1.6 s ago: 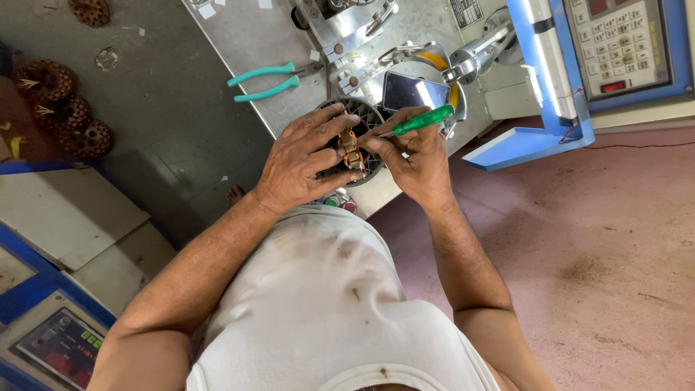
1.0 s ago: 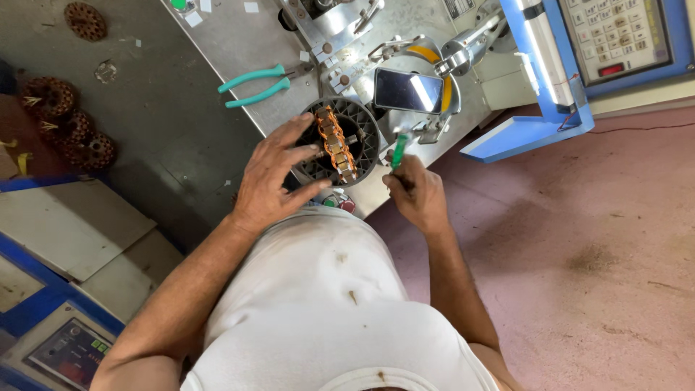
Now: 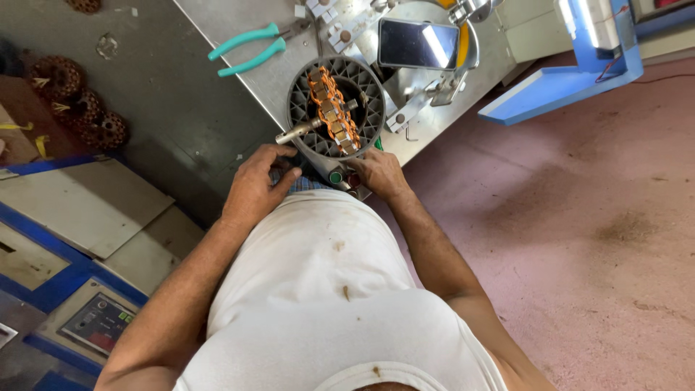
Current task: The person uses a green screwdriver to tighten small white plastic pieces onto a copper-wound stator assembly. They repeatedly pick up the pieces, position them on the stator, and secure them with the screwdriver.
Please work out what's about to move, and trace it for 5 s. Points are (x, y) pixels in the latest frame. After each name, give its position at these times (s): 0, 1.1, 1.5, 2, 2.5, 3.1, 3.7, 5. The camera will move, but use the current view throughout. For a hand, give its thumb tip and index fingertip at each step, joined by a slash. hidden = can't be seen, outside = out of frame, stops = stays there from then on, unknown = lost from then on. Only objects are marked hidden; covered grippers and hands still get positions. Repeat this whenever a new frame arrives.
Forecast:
copper-wound stator with shaft: (333, 111) (333, 111) (333, 111) (324, 113) (324, 114) (325, 115) (324, 116) (317, 114)
small white plastic piece: hidden (349, 197) (341, 198) (340, 133) (338, 125) (334, 126) (337, 125) (325, 129)
left hand: (301, 171)/(293, 151) (343, 208)/(338, 194) (336, 211)/(327, 201) (318, 142)/(304, 102) (325, 142)/(311, 84) (315, 135)/(314, 90) (318, 133)/(311, 89) (314, 136)/(311, 125)
right hand: (351, 172)/(345, 162) (350, 203)/(358, 193) (340, 200)/(347, 189) (348, 140)/(349, 127) (345, 132)/(348, 123) (341, 134)/(341, 123) (342, 130)/(339, 115) (332, 122)/(338, 109)

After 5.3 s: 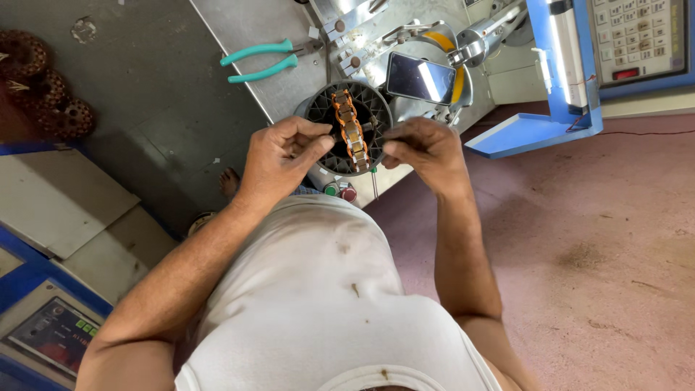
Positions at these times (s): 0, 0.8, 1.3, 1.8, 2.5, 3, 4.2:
green-handled screwdriver: (374, 171) (384, 183) (415, 185) (394, 199) (419, 174) (415, 162) (410, 153)
copper-wound stator with shaft: (351, 130) (347, 136) (352, 135) (353, 135) (348, 135) (347, 135) (349, 149)
left hand: (331, 143)/(330, 131) (363, 183)/(348, 95) (354, 167)/(352, 104) (350, 166)/(355, 113) (351, 167)/(353, 118) (348, 167)/(350, 117) (359, 186)/(336, 171)
right hand: (386, 145)/(387, 137) (379, 192)/(385, 179) (380, 172)/(414, 171) (372, 175)/(394, 182) (380, 165)/(410, 159) (376, 157)/(405, 156) (373, 152)/(399, 137)

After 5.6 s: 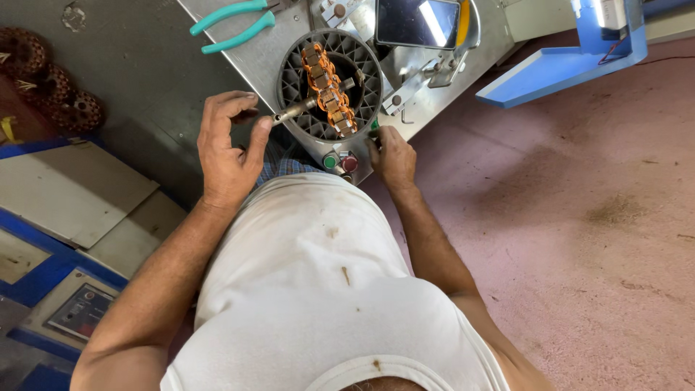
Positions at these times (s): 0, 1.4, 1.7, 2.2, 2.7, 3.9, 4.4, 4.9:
small white plastic piece: hidden (346, 179) (349, 139) (349, 110) (344, 112) stops
left hand: (270, 117)/(254, 101) (338, 186)/(337, 177) (337, 153)/(331, 132) (331, 126)/(323, 64) (329, 126)/(325, 73) (325, 127)/(321, 75) stops
right hand: (365, 140)/(374, 135) (347, 181)/(355, 175) (354, 146)/(360, 137) (353, 118)/(359, 110) (352, 121)/(351, 116) (351, 118)/(351, 109) (351, 123)/(352, 114) (348, 121)/(347, 105)

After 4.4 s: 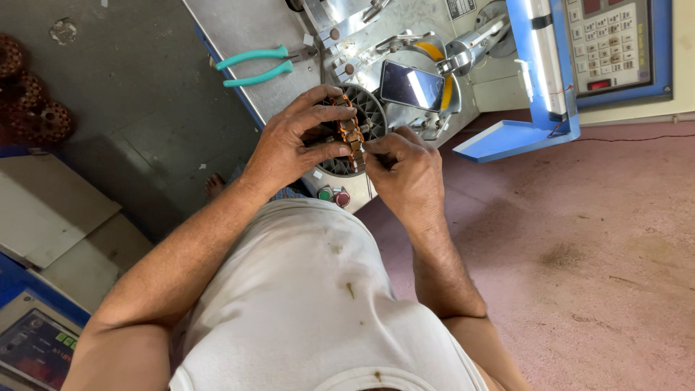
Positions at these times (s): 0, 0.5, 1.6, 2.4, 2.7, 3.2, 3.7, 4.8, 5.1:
green-handled screwdriver: (366, 173) (366, 173) (366, 173) (366, 173) (374, 176) (376, 184) (454, 189) (433, 179) (437, 188)
copper-wound stator with shaft: (350, 133) (348, 130) (342, 142) (375, 134) (380, 142) (372, 145) (387, 144) stops
small white plastic piece: (363, 148) (360, 146) (348, 160) hidden hidden hidden hidden hidden hidden
left hand: (348, 158)/(352, 112) (349, 157)/(350, 112) (339, 167)/(334, 158) (353, 152)/(354, 124) (387, 194)/(378, 92) (371, 193)/(375, 105) (375, 174)/(383, 107) (373, 171)/(390, 131) (373, 170)/(389, 132)
right hand: (368, 154)/(369, 146) (365, 152)/(366, 138) (355, 161)/(360, 156) (396, 168)/(400, 165) (374, 181)/(385, 169) (380, 199)/(381, 182) (431, 186)/(448, 181) (398, 169)/(430, 169) (398, 172)/(429, 176)

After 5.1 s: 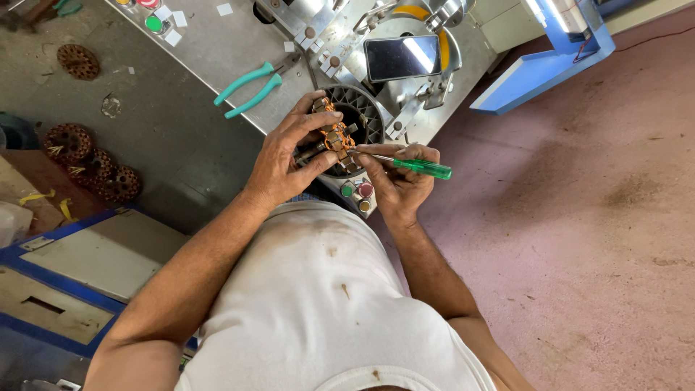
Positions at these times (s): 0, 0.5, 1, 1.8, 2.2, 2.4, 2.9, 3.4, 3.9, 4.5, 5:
green-handled screwdriver: (404, 163) (403, 157) (363, 152) (384, 117) (373, 135) (424, 129) (380, 167) (385, 157) stops
copper-wound stator with shaft: (337, 135) (326, 134) (316, 135) (315, 140) (314, 141) (317, 140) (349, 128) (349, 128) (349, 128) (349, 128) (340, 127)
small white plastic piece: hidden hidden hidden hidden hidden hidden hidden hidden (383, 176) (357, 198) (362, 143)
left hand: (338, 161)/(338, 117) (328, 161)/(320, 109) (334, 180)/(308, 165) (335, 176)/(306, 167) (335, 176)/(307, 166) (333, 180)/(307, 163) (312, 157)/(300, 136) (314, 151)/(304, 133) (345, 189)/(344, 174) (353, 204)/(347, 195) (342, 157)/(330, 126)
right hand: (367, 154)/(401, 150) (361, 153)/(393, 142) (339, 150)/(353, 133) (341, 136)/(368, 105) (331, 141)/(346, 121) (378, 142)/(397, 126) (379, 174)/(386, 160) (352, 174)/(373, 178) (389, 180)/(390, 177) (358, 205)/(361, 192) (365, 151)/(370, 141)

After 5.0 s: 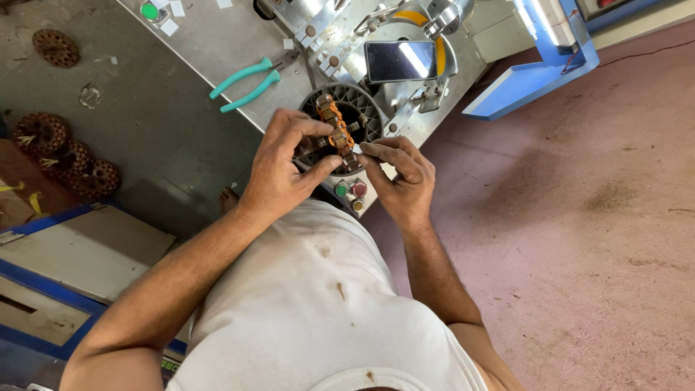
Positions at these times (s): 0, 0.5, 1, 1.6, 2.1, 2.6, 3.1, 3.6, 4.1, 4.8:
green-handled screwdriver: (376, 164) (376, 164) (376, 164) (376, 164) (376, 164) (376, 164) (376, 164) (376, 164) (376, 164) (392, 175)
copper-wound stator with shaft: (338, 131) (333, 132) (329, 136) (324, 138) (322, 138) (323, 136) (319, 137) (320, 137) (336, 136) (337, 143)
small white plastic piece: (357, 149) (349, 145) (345, 148) (342, 151) (341, 153) (337, 148) (334, 150) (331, 154) hidden hidden
left hand: (337, 162)/(326, 130) (340, 160)/(333, 111) (330, 158)/(330, 116) (329, 160)/(326, 118) (330, 161)/(325, 116) (332, 163)/(319, 149) (322, 162)/(314, 150) (320, 156)/(317, 152) (318, 147)/(309, 122) (357, 182)/(321, 102)
right hand: (360, 157)/(365, 146) (355, 152)/(356, 144) (353, 155)/(353, 148) (350, 157)/(351, 148) (345, 153)/(346, 144) (340, 154)/(346, 148) (339, 151)/(339, 141) (335, 149)/(340, 140) (387, 158)/(388, 153) (388, 187)/(393, 173)

